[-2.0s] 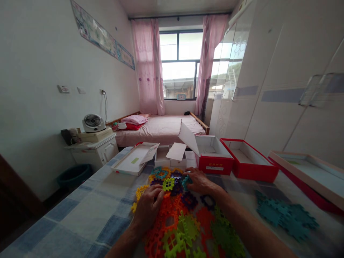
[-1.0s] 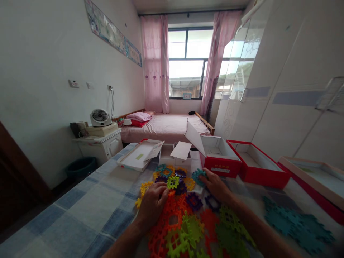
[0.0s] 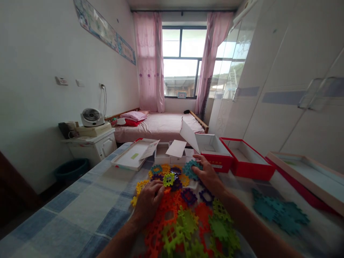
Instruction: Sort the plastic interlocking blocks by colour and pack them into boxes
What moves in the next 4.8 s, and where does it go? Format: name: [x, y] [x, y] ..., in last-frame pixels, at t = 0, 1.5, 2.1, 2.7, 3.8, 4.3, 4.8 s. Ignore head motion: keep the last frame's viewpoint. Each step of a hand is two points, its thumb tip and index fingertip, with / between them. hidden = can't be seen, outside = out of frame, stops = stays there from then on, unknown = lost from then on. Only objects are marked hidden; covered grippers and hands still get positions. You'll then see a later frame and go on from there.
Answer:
teal block: [191, 169] [242, 190] hidden hidden hidden hidden hidden
teal block: [156, 170] hidden [225, 196] [243, 191] stops
teal block: hidden hidden hidden [223, 242] [246, 212] hidden hidden
left hand: [163, 186]/[167, 190] [163, 187]/[167, 191] [164, 187]/[167, 189] [165, 188]/[166, 190] [162, 184]/[166, 187] [141, 175]/[147, 173] [163, 188]/[163, 192]
right hand: [194, 167]/[192, 158] [156, 170]/[154, 169] [222, 194]/[219, 191] [224, 246]/[223, 238] [241, 204]/[233, 201] [264, 192]/[259, 183] [179, 193]/[170, 186]

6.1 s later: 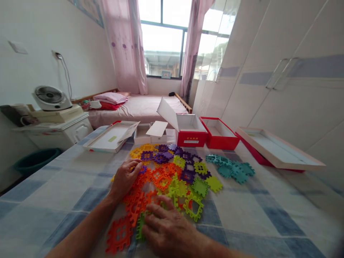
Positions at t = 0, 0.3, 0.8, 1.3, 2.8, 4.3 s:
left hand: [142, 163]/[143, 167] [143, 164]/[143, 167] [142, 164]/[142, 166] [142, 164]/[142, 166] [143, 165]/[142, 165] [138, 156]/[141, 156]
right hand: [145, 240]/[148, 236] [145, 237]/[151, 230] [140, 237]/[148, 232] [171, 193]/[164, 191] [232, 173]/[228, 167] [183, 160]/[181, 158]

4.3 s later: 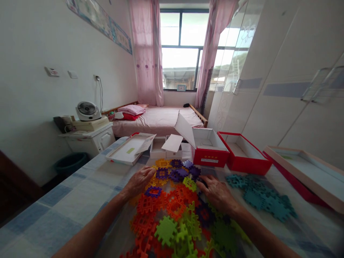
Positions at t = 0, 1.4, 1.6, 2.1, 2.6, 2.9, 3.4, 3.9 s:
solid green block: [166, 230] [166, 230] [160, 236] [179, 225] [198, 223] [199, 225] [197, 225] [220, 206]
left hand: [153, 172]/[156, 172] [157, 229]/[161, 198] [160, 201]/[164, 191] [151, 181]/[155, 179] [148, 179]/[153, 180] stops
right hand: [200, 182]/[198, 178] [178, 222]/[173, 207] [164, 257]/[165, 236] [194, 222]/[189, 221] [204, 210]/[199, 214] [206, 215]/[202, 211] [203, 238]/[195, 219] [226, 198]/[219, 194]

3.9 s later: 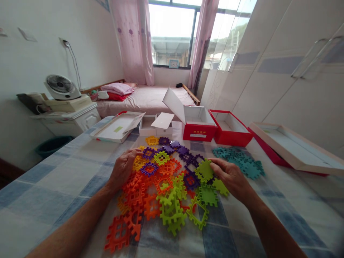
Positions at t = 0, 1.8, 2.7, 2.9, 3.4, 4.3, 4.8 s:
solid green block: [205, 171] [318, 207] [324, 213] stops
solid lime block: [220, 186] [220, 186] [227, 188] [231, 187] [237, 187] [211, 170] [209, 195]
green window block: [204, 175] [204, 175] [204, 175] [204, 175] [204, 175] [203, 175] [208, 197]
right hand: [211, 164]/[205, 162] [313, 204]/[313, 200] [229, 185]/[233, 186] [233, 179]/[230, 175] [240, 180]/[230, 177] [211, 175]/[206, 162] [214, 203]/[204, 187]

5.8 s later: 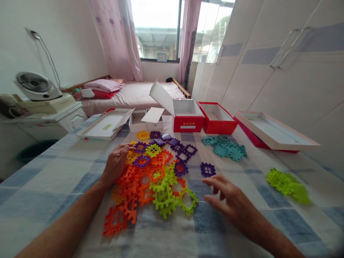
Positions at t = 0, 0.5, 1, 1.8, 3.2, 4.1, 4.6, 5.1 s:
green block with arched hole: [187, 201] [190, 213] hidden hidden hidden hidden hidden hidden
bunch of green blocks: [164, 199] [164, 199] [161, 200] [162, 214] [269, 184] stops
small bunch of green blocks: [170, 176] [170, 176] [170, 176] [170, 176] [165, 182] [168, 186] [165, 199] [168, 203]
right hand: [210, 194]/[205, 182] [192, 206]/[186, 201] [167, 216]/[162, 185] [170, 224]/[162, 203] [178, 182]/[172, 170] [176, 188]/[167, 182] [170, 200]/[156, 190] [174, 211]/[167, 203]

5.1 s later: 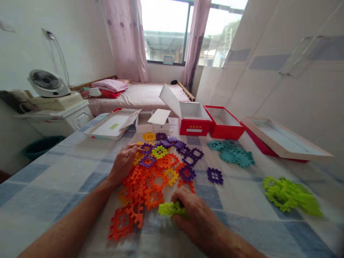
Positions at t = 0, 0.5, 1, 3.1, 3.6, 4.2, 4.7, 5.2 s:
small bunch of green blocks: [172, 209] [272, 188] hidden hidden hidden hidden hidden hidden
purple window block: [215, 176] [215, 176] [215, 176] [215, 176] [215, 176] [213, 175] [193, 154] [204, 157]
right hand: [180, 217]/[172, 208] [274, 189]/[269, 179] [244, 176]/[241, 165] [273, 197]/[265, 184] [248, 185]/[243, 168] [217, 182]/[212, 172] [192, 158]/[191, 148] [200, 158]/[198, 155]

